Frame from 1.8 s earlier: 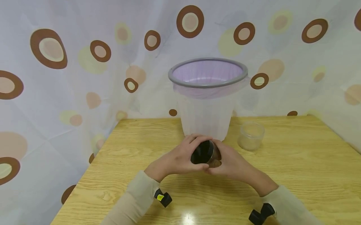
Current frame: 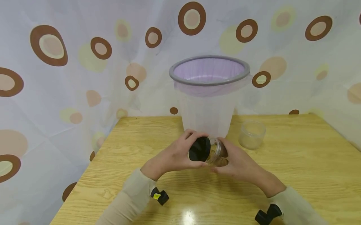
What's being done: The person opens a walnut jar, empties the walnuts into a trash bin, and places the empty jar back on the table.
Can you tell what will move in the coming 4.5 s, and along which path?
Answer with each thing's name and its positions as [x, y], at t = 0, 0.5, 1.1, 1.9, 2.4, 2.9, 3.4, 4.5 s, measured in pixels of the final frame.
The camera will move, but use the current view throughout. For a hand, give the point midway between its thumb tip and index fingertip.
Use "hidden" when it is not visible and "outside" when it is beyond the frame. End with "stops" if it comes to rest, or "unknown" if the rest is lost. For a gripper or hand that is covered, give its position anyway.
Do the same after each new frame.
black round jar lid: [199, 149] [194, 150] [196, 164] stops
clear plastic walnut jar: [217, 152] [223, 147] [234, 137] [244, 126] [240, 129] [240, 130] [241, 127] [250, 97]
bunch of brown walnuts: [219, 157] [224, 149] [234, 140] [245, 131] [243, 133] [242, 134] [244, 130] [253, 103]
left hand: [211, 149] [206, 150] [207, 164] [206, 166] [202, 137] [188, 92] [190, 67] [195, 71]
right hand: [214, 153] [222, 147] [233, 138] [242, 128] [240, 130] [241, 130] [242, 126] [249, 99]

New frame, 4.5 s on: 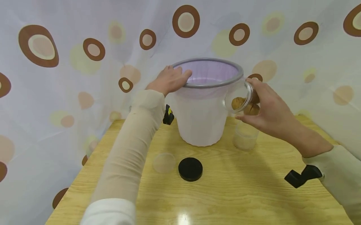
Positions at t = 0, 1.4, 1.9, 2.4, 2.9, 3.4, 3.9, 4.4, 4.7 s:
clear plastic walnut jar: [244, 98] [241, 57] [239, 57] [235, 56] [233, 56] [233, 55] [236, 54] [241, 53] [244, 54]
bunch of brown walnuts: [246, 104] [240, 66] [237, 64] [232, 66] hidden hidden hidden hidden hidden
right hand: [242, 100] [246, 60] [243, 60] [241, 58] [242, 58] [243, 56] [244, 55] [246, 52] [248, 57]

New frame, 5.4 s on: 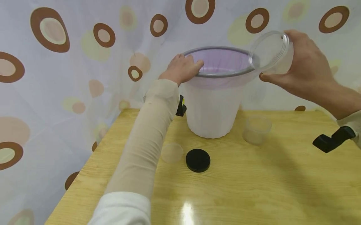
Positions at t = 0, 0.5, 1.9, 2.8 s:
clear plastic walnut jar: [272, 54] [279, 77] [250, 129] [239, 143]
right hand: [273, 60] [275, 80] [251, 120] [241, 134]

